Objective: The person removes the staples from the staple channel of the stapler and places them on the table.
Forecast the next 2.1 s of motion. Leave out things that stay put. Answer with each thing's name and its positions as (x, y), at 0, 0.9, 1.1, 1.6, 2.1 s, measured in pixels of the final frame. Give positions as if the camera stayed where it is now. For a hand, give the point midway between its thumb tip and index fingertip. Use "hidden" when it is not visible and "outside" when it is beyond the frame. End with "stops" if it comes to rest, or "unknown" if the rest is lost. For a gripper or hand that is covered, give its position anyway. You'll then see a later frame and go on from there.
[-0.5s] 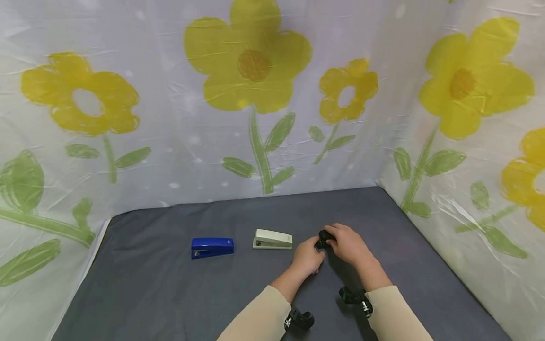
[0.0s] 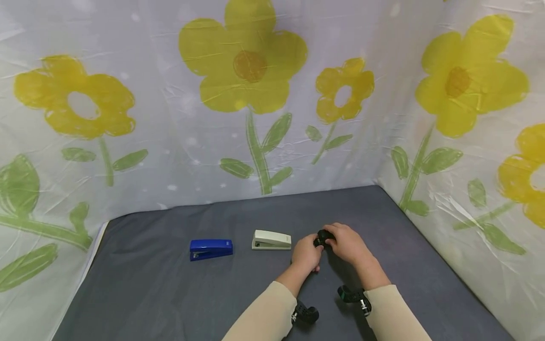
right hand: (320, 234) (320, 233) (320, 233) (322, 228) (330, 222)

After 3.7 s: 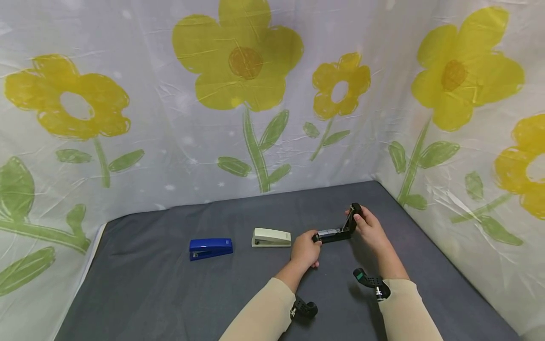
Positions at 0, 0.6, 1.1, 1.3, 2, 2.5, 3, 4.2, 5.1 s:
right hand: (347, 210) (365, 215) (367, 225) (368, 225) (373, 214) (343, 216) (332, 227) stops

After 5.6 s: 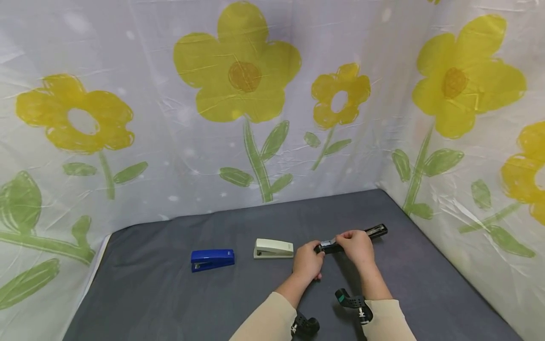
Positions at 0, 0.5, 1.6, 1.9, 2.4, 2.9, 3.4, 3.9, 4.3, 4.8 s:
silver staple strip: (334, 241) (335, 238) (349, 247) (358, 250) (365, 259) (363, 264) stops
right hand: (333, 239) (335, 236) (348, 249) (356, 252) (364, 259) (363, 264) (365, 264) (371, 250) (366, 238) (346, 231)

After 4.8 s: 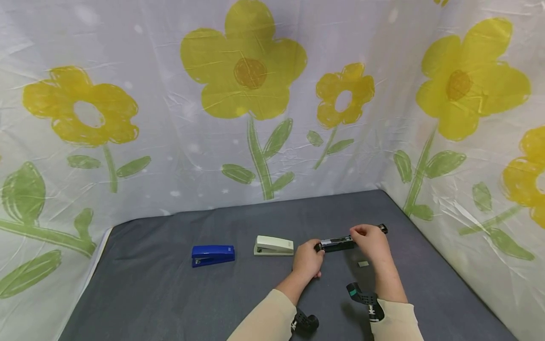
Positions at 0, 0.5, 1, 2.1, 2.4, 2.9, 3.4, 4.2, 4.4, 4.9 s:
silver staple strip: (325, 242) (325, 242) (326, 242) (325, 241) (325, 241) (326, 239) (327, 237) (340, 242) (345, 245) (347, 256)
right hand: (346, 231) (332, 238) (327, 242) (324, 240) (324, 240) (326, 236) (327, 234) (340, 243) (346, 246) (348, 256)

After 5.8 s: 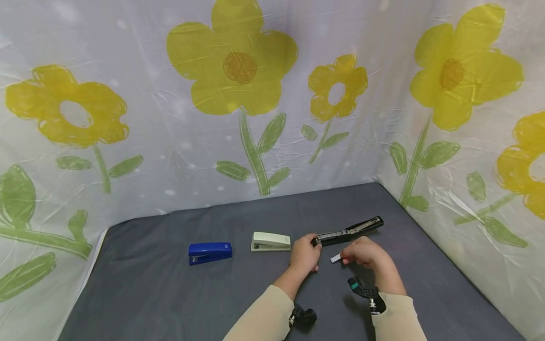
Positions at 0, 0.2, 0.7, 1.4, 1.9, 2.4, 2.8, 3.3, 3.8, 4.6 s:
cream stapler: (271, 242) (271, 242) (271, 242) (271, 242) (271, 242) (268, 244) (267, 245) (267, 242) (275, 243) (283, 242)
left hand: (314, 239) (314, 238) (311, 242) (279, 242) (242, 238) (247, 245) stops
right hand: (336, 257) (337, 258) (339, 256) (324, 236) (286, 231) (256, 239) (252, 242) (264, 228) (274, 219) (304, 228)

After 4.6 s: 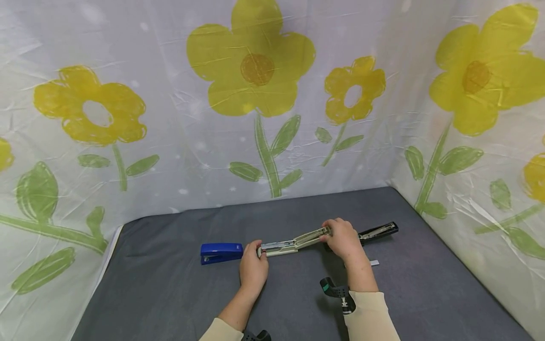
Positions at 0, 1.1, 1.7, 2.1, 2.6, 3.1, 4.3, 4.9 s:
right hand: (316, 232) (291, 232) (280, 245) (280, 246) (276, 243) (275, 241) (275, 243) (270, 241)

